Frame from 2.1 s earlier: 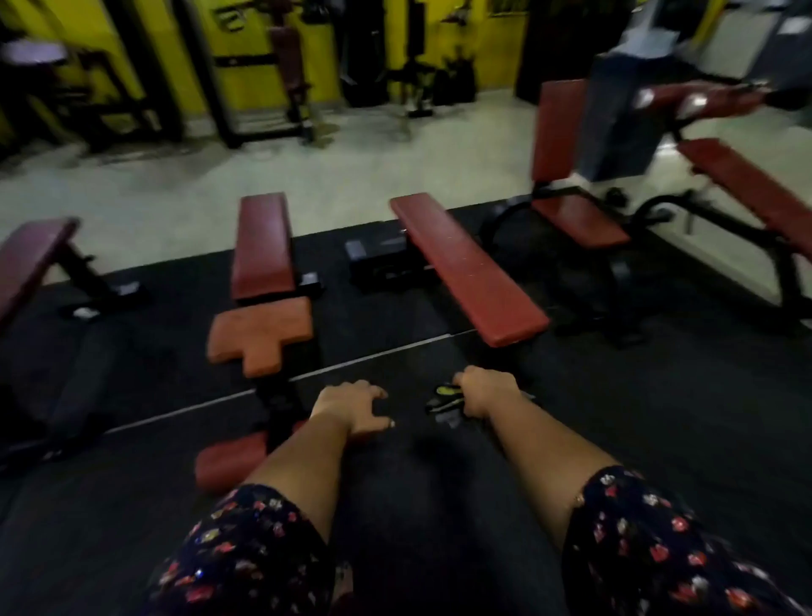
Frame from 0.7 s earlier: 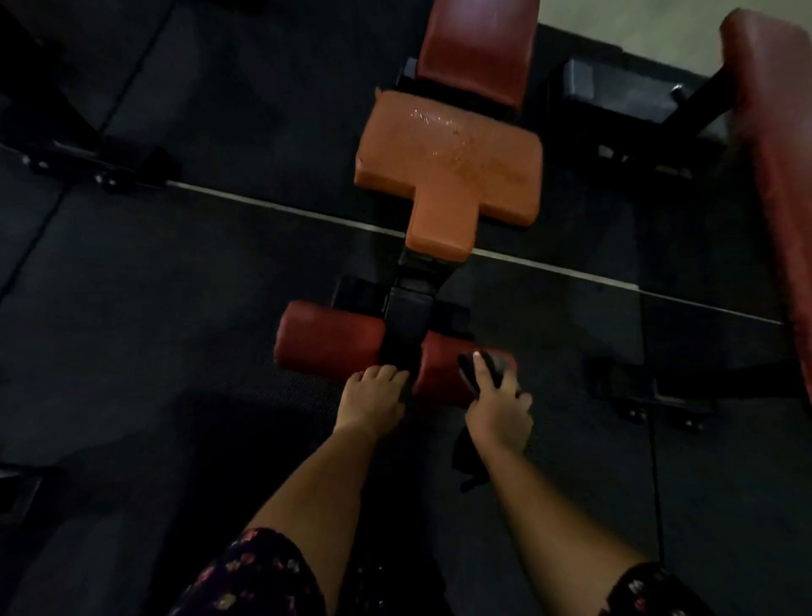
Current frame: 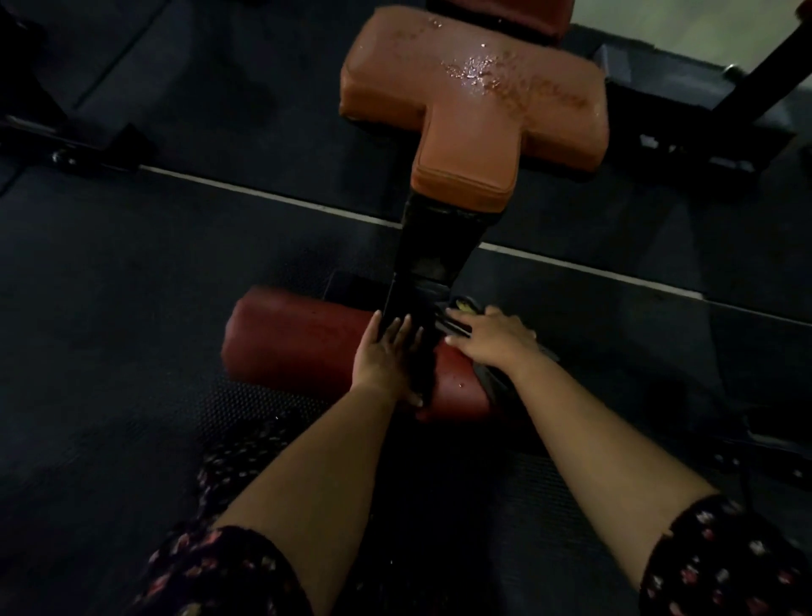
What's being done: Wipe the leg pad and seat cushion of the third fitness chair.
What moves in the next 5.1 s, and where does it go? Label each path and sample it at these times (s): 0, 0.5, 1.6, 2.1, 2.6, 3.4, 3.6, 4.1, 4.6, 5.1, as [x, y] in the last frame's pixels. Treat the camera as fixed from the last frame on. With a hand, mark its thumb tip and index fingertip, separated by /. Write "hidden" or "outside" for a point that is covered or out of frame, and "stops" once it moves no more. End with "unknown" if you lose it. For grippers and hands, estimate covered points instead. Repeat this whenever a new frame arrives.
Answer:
dark grey cleaning cloth with yellow-green lining: [488, 345] [490, 338] [472, 400] [508, 346] [537, 379] [568, 363] [576, 359] [576, 436] [463, 448] [596, 493]
left hand: [424, 388]/[421, 316] [416, 358]/[428, 315] [421, 345]/[428, 312] [429, 347]/[435, 309] [472, 358]/[463, 334] [469, 361]/[469, 343] [469, 361]/[470, 343] [470, 362]/[472, 343] [476, 359]/[482, 343] [496, 406]/[521, 379]
right hand: [446, 333]/[449, 306] [474, 344]/[445, 318] [463, 441]/[450, 420] [481, 344]/[466, 319] [512, 351]/[496, 329] [551, 358]/[531, 333] [565, 385]/[561, 347] [557, 478]/[556, 436] [462, 459]/[439, 435] [594, 485]/[594, 459]

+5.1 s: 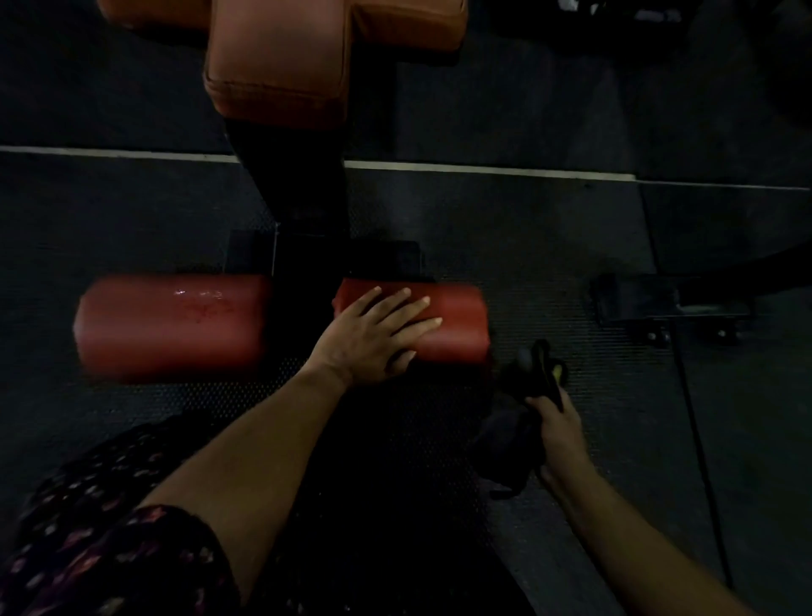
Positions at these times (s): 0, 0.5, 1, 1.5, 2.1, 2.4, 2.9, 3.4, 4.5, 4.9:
dark grey cleaning cloth with yellow-green lining: [523, 406] [490, 288] [404, 275] [496, 292] [511, 302] [481, 287] [479, 284] [285, 281] [211, 296] [191, 295]
left hand: [410, 347]/[432, 313] [412, 342]/[437, 333] [413, 345]/[432, 324] [412, 341]/[409, 286] [408, 342]/[405, 291] [409, 341]/[406, 292] [401, 340]/[407, 297] [107, 323]/[95, 284] [135, 319]/[135, 286] [124, 333]/[122, 295]
right hand: [520, 400]/[519, 375] [459, 274]/[445, 255] [375, 271]/[338, 269] [489, 290]/[462, 263] [501, 317]/[506, 279] [468, 308]/[478, 277] [470, 314]/[479, 280] [290, 302]/[252, 232] [240, 308]/[195, 294] [209, 342]/[172, 326]

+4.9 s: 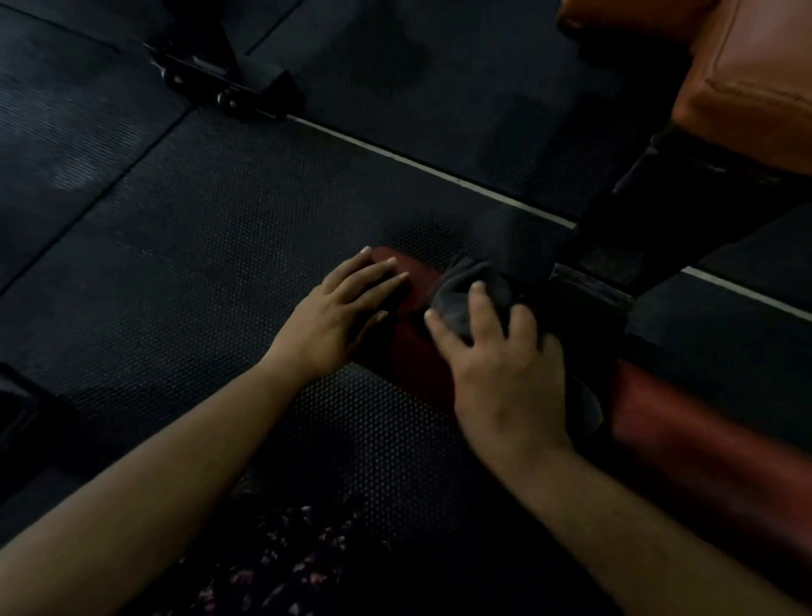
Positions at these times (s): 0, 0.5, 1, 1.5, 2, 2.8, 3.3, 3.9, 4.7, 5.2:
dark grey cleaning cloth with yellow-green lining: [472, 302] [433, 304] [370, 327] [435, 272] [443, 269] [384, 388] [371, 395] [528, 296] [515, 280] [501, 568]
left hand: [383, 309]/[395, 271] [366, 314]/[364, 260] [361, 351]/[357, 317] [399, 353]/[377, 279] [402, 351]/[381, 281] [433, 276]/[452, 267] [438, 286]/[459, 270] [433, 297]/[447, 266] [426, 303]/[438, 273] [426, 331]/[429, 295]
right hand: [465, 360]/[433, 324] [452, 325]/[407, 290] [351, 370]/[352, 347] [406, 250]/[380, 223] [437, 266]/[406, 230] [379, 412]/[370, 387] [360, 438]/[355, 441] [508, 308]/[522, 263] [489, 309]/[487, 284] outside/[466, 534]

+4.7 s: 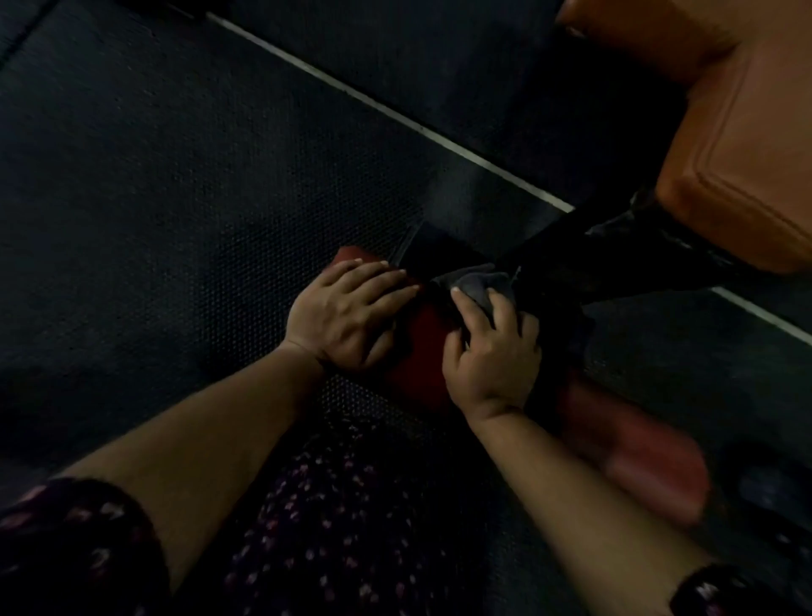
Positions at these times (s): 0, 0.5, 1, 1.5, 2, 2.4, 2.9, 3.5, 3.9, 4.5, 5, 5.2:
dark grey cleaning cloth with yellow-green lining: [482, 295] [456, 547] outside hidden hidden hidden hidden hidden hidden hidden hidden hidden
left hand: [394, 318]/[406, 279] [396, 352]/[398, 308] outside/[394, 504] unknown
right hand: [456, 326]/[454, 293] [437, 590]/[428, 523] outside unknown

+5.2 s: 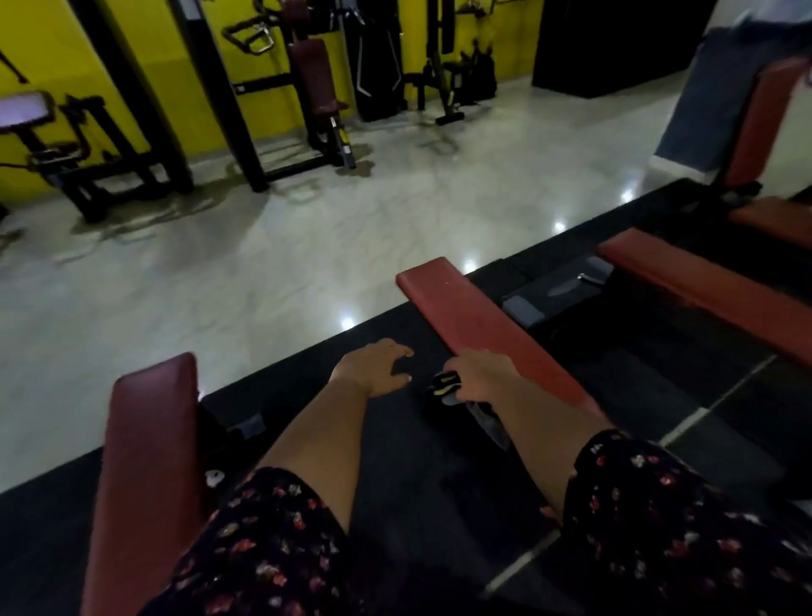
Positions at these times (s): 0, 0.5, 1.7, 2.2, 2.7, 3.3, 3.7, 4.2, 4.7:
dark grey cleaning cloth with yellow-green lining: [457, 392] [530, 334] [688, 415] [673, 478] [731, 576] [708, 591] [734, 572] outside [753, 613]
left hand: [409, 378]/[412, 351] [490, 320]/[504, 302] [641, 377]/[667, 375] [628, 415]/[641, 417] [598, 437]/[610, 433] [596, 439]/[613, 435] [598, 438]/[608, 436] [600, 436]/[603, 435] [599, 437]/[613, 433]
right hand: [448, 403]/[448, 373] [534, 336]/[536, 323] [676, 408]/[705, 408] [662, 479]/[702, 493] [719, 568]/[775, 574] [673, 593]/[707, 574] [714, 569]/[740, 552] outside/[714, 613] [726, 606]/[768, 604]

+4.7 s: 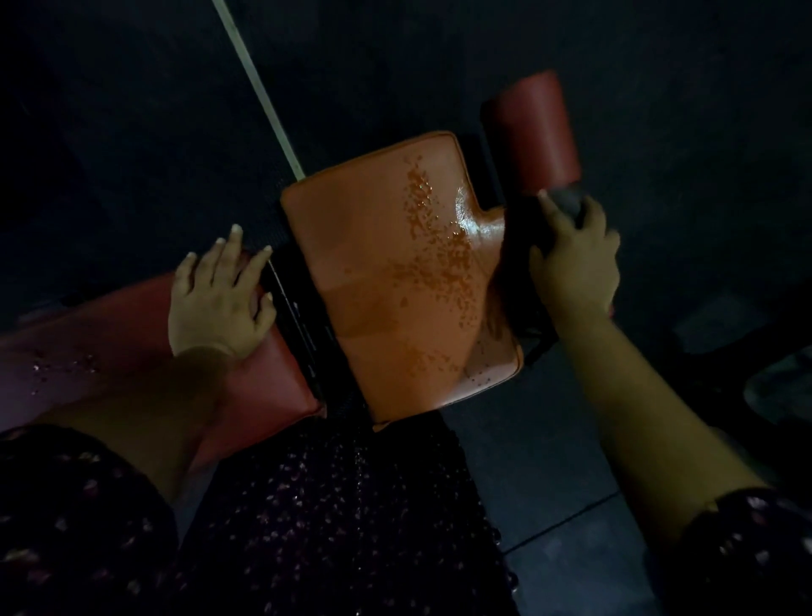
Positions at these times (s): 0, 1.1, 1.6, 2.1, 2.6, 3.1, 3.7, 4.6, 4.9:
dark grey cleaning cloth with yellow-green lining: [552, 235] [334, 171] [410, 192] [363, 211] [378, 251] [411, 270] [449, 284] [407, 374] [514, 351]
left hand: [266, 290]/[256, 246] [266, 288]/[226, 231] [279, 292]/[262, 254] [271, 302]/[242, 243] [276, 338]/[257, 280] [293, 371]/[288, 303] [296, 372]/[285, 308] [307, 388]/[297, 331] [320, 391]/[331, 330]
right hand: [536, 260]/[546, 205] [306, 198]/[292, 158] [428, 218]/[393, 177] [347, 238]/[340, 186] [383, 277]/[360, 240] [391, 303]/[399, 241] [432, 319]/[424, 269] [409, 404]/[376, 372] [506, 370]/[518, 316]

